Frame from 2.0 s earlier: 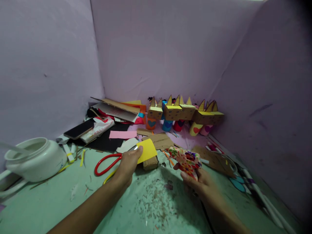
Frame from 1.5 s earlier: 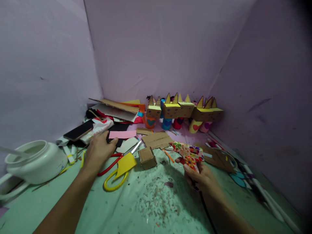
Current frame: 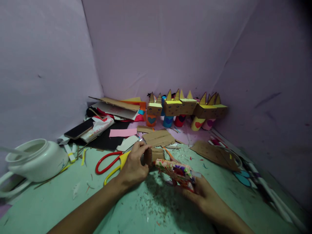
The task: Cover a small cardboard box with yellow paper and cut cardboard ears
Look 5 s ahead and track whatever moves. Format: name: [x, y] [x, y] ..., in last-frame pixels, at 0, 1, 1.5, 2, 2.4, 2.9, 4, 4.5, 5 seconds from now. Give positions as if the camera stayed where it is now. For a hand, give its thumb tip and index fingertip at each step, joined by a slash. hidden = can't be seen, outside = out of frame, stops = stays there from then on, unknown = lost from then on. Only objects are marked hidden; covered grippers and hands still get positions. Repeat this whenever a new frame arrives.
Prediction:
colorful patterned glue gun: [178, 172] [181, 169] [184, 166] [186, 163] [183, 165] [182, 166] [187, 160] [187, 160] [185, 162]
left hand: [148, 162]/[154, 147] [145, 167]/[157, 151] [144, 166]/[157, 151] [141, 163]/[152, 147] [141, 164]/[154, 148] [142, 164]/[154, 148] [143, 160]/[150, 146] [146, 160]/[149, 144] [146, 158]/[149, 144]
right hand: [177, 189]/[167, 178] [177, 184]/[180, 187] [178, 179]/[182, 184] [180, 177]/[175, 173] [178, 182]/[177, 183] [177, 182]/[181, 185] [181, 173]/[185, 178] [180, 174]/[182, 177] [179, 178]/[184, 182]

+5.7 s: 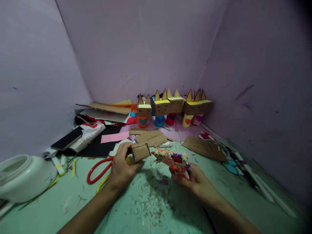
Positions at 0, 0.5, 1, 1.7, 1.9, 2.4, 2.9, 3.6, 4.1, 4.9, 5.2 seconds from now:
yellow paper piece: [117, 163] [117, 163] [117, 163] [124, 165] [126, 162] [142, 170] [165, 163] [164, 168] stops
small cardboard box: [140, 152] [146, 156] [160, 172] [164, 183] [164, 183] [164, 183] [164, 183] [164, 183] [164, 183] [161, 183] [160, 183]
colorful patterned glue gun: [175, 160] [186, 146] [190, 152] [193, 157] stops
left hand: [141, 160]/[137, 145] [146, 162]/[143, 148] [157, 182]/[153, 162] [123, 167]/[120, 162] [125, 171]/[124, 156] [145, 165]/[143, 164] [164, 164]/[155, 169] [158, 166]/[152, 174] [156, 167]/[151, 173] [141, 185]/[149, 158] [156, 194]/[157, 167]
right hand: [170, 175]/[172, 175] [182, 154]/[179, 153] [188, 157]/[191, 167] [203, 156]/[202, 163] [197, 159]/[197, 167] [182, 161]/[178, 160] [172, 162]/[178, 168] [169, 167]/[178, 172] [169, 168]/[178, 171] [172, 182]/[175, 155] [184, 164]/[182, 147]

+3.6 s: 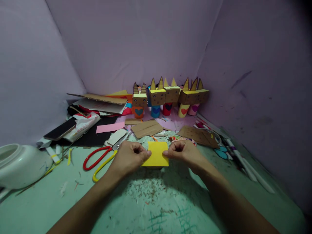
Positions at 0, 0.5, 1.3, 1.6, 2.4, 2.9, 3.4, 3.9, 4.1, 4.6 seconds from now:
yellow paper piece: [157, 154] [157, 154] [155, 156] [156, 155] [164, 152] [160, 155] [163, 152] [161, 152] stops
small cardboard box: [155, 168] [155, 168] [153, 168] [153, 167] [174, 159] [170, 161] [172, 158] stops
left hand: [152, 152]/[146, 159] [150, 153]/[145, 159] [135, 170]/[143, 146] [149, 177]/[151, 154] [145, 150]/[147, 140] [152, 144]/[146, 142] [154, 155]/[146, 157] stops
right hand: [163, 153]/[171, 157] [162, 154]/[171, 156] [164, 166]/[168, 141] [176, 149]/[176, 134] [165, 168]/[160, 150] [160, 169]/[157, 152] [159, 166]/[160, 148] stops

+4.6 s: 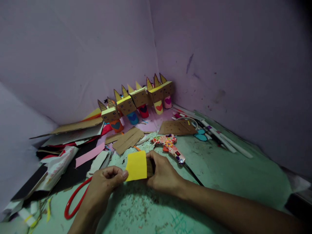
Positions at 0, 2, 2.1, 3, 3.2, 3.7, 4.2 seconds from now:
yellow paper piece: [136, 166] [139, 171] [139, 171] [136, 152] [142, 156] [135, 160] [133, 159]
small cardboard box: [149, 168] [142, 183] [142, 183] [138, 165] [142, 171] [136, 173] [135, 169]
left hand: [131, 174]/[123, 180] [119, 165]/[116, 155] [122, 169]/[120, 155] [138, 174]/[139, 160] [142, 182]/[144, 163] [142, 179]/[142, 166] [141, 173]/[143, 170]
right hand: [141, 181]/[141, 161] [158, 171]/[149, 162] unknown

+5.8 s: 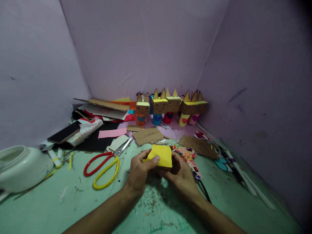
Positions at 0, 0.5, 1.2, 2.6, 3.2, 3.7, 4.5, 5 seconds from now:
yellow paper piece: [161, 156] [161, 163] [168, 166] [173, 157] [165, 165] [174, 156] [165, 161] [167, 164]
small cardboard box: [162, 168] [159, 152] [167, 159] [167, 156] [162, 171] [162, 157] [154, 164] [157, 166]
left hand: [159, 154]/[158, 150] [166, 166]/[156, 147] [166, 170]/[161, 147] [157, 154]/[154, 142] [164, 166]/[157, 150] [169, 175]/[160, 143] [166, 171]/[163, 155] [165, 175]/[161, 159]
right hand: [159, 171]/[163, 154] [170, 176]/[164, 147] [174, 170]/[166, 149] [175, 155]/[167, 151] [167, 168]/[160, 155] [174, 160]/[164, 151] [173, 156]/[174, 162] [172, 158]/[174, 164]

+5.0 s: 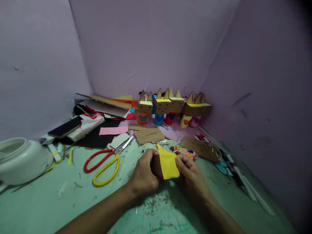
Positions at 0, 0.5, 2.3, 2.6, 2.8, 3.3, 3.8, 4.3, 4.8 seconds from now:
yellow paper piece: [169, 164] [169, 165] [181, 137] [184, 139] [184, 141] [181, 142] [151, 158] [154, 156] [154, 156]
small cardboard box: [157, 166] [157, 167] [170, 136] [174, 136] [174, 136] [171, 136] [152, 168] stops
red and yellow handled scissors: [110, 159] [110, 159] [146, 153] [150, 154] [153, 157] [152, 158] [130, 142] [131, 140] [119, 131]
left hand: [166, 175]/[162, 159] [165, 176]/[161, 160] [148, 154]/[153, 148] [143, 167]/[150, 144] [142, 172]/[153, 146] [145, 169]/[154, 147] [123, 149]/[134, 130] [122, 148]/[134, 129] [118, 137]/[119, 124]
right hand: [175, 159]/[176, 164] [175, 160]/[178, 166] [178, 139]/[174, 131] [182, 140]/[181, 131] [180, 143]/[179, 133] [177, 145]/[174, 134] [157, 149]/[158, 144] [155, 131]/[157, 144] [156, 147]/[157, 144]

